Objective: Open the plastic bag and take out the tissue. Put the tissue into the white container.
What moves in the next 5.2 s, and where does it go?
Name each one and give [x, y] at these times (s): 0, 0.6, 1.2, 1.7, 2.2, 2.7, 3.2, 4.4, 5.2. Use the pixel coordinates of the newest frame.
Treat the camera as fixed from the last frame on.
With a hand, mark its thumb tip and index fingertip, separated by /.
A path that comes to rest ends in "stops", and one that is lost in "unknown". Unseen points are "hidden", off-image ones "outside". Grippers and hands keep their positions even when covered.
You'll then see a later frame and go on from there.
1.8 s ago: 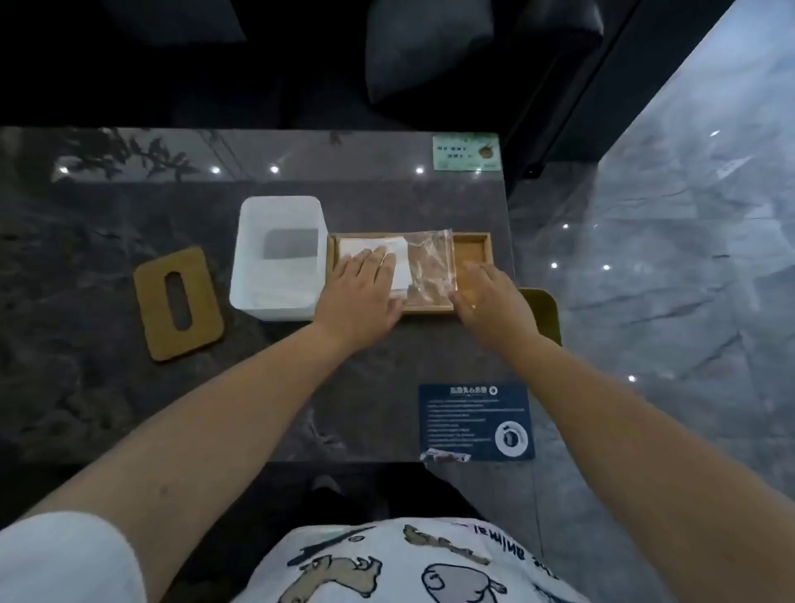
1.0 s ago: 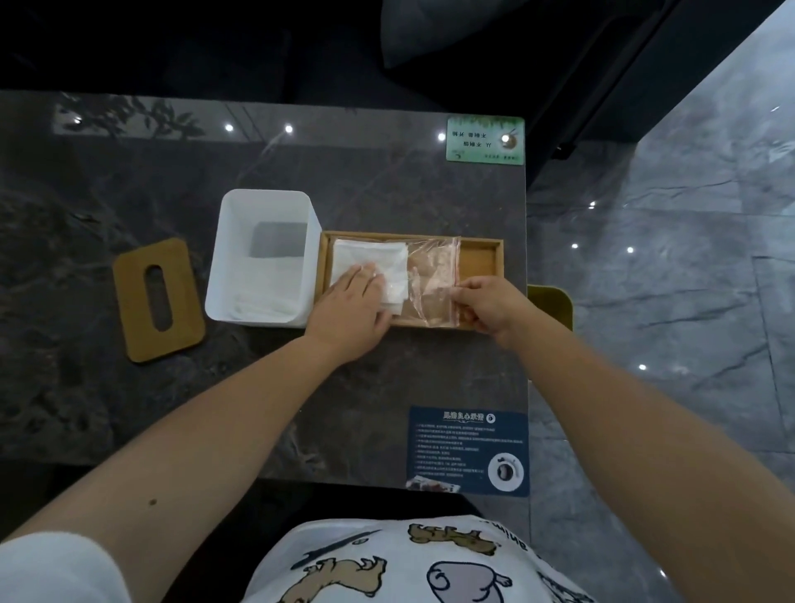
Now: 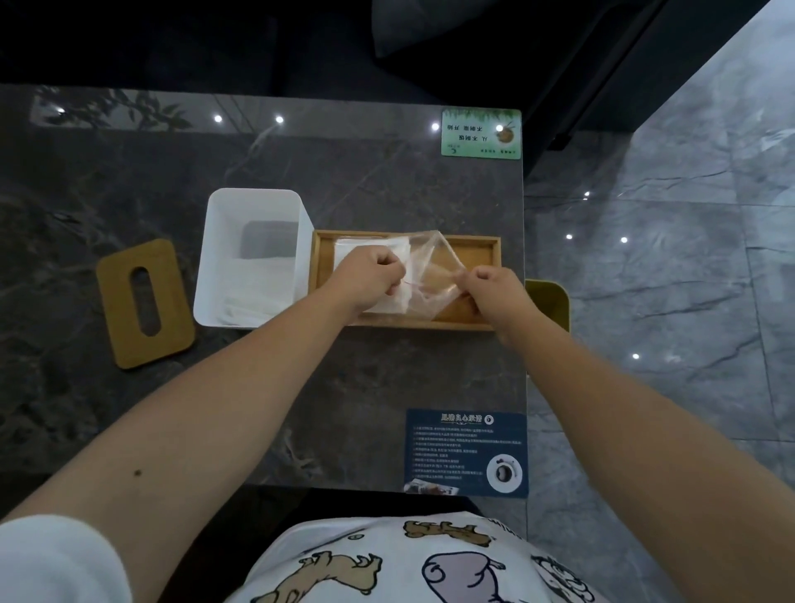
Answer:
clear plastic zip bag: [405, 274] [396, 276] [384, 279] [386, 282] [378, 279] [391, 274] [391, 272] [384, 275] [384, 275]
stack of white tissues: [371, 271] [371, 271] [371, 271] [371, 271] [366, 278] [421, 271] [435, 269] [436, 252] [231, 306]
left hand: [400, 266]/[405, 276] [398, 273]/[403, 283] [404, 268]/[405, 280] [369, 312]/[358, 277] [376, 314]/[362, 276] [376, 312]/[358, 274] [373, 306]/[361, 270] [379, 280]/[401, 269] [214, 288]/[230, 271]
right hand: [455, 272]/[456, 293] [426, 272]/[417, 275] [411, 275]/[398, 274] [419, 275]/[408, 275] [391, 276]/[396, 285] [450, 265]/[455, 258] [462, 265]/[466, 263] [475, 274]/[470, 259] [267, 285]/[261, 277]

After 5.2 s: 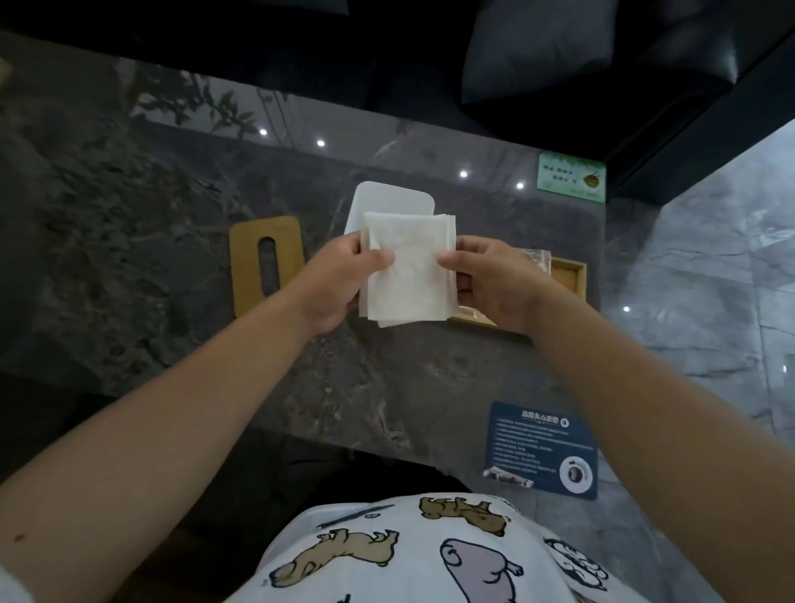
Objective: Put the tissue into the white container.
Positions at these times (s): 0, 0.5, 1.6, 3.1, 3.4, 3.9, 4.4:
stack of white tissues: [409, 269] [382, 240] [390, 226] [365, 238] [370, 253] [376, 260] [384, 261]
left hand: [393, 252]/[404, 242] [371, 225]/[378, 225] [383, 221]/[389, 214] [354, 223]/[353, 221] [356, 231]/[351, 229] [356, 243]/[355, 241] [368, 296]/[356, 282]
right hand: [436, 257]/[426, 252] [405, 237]/[402, 232] [414, 221]/[410, 214] [382, 237]/[383, 230] [388, 246]/[404, 240] [392, 278]/[404, 226] [404, 269]/[413, 250]

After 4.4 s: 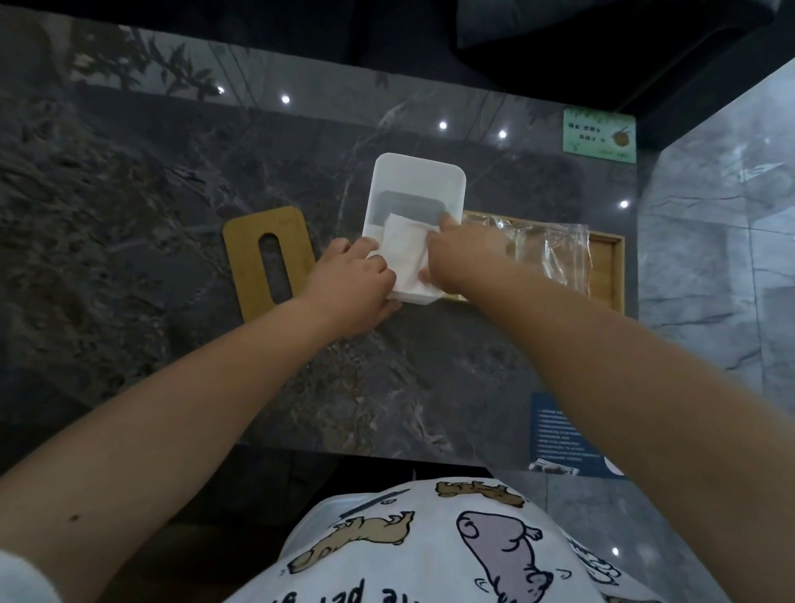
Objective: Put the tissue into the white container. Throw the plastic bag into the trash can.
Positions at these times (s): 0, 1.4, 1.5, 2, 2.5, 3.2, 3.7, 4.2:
clear plastic zip bag: [532, 255] [531, 259] [529, 259] [530, 261] [566, 265] [704, 323] [603, 336] [569, 328]
left hand: [398, 297]/[380, 279] [518, 293]/[501, 254] [516, 294]/[498, 256] [518, 300]/[500, 259] [539, 303]/[527, 259] [665, 305]/[636, 305] [655, 300]/[629, 310] [653, 301]/[632, 306]
right hand: [432, 260]/[437, 235] [568, 281]/[576, 249] [573, 272]/[571, 262] [577, 260]/[571, 269] [620, 263]/[620, 269] [725, 357]/[730, 362] [616, 358]/[615, 357] [583, 351]/[587, 345]

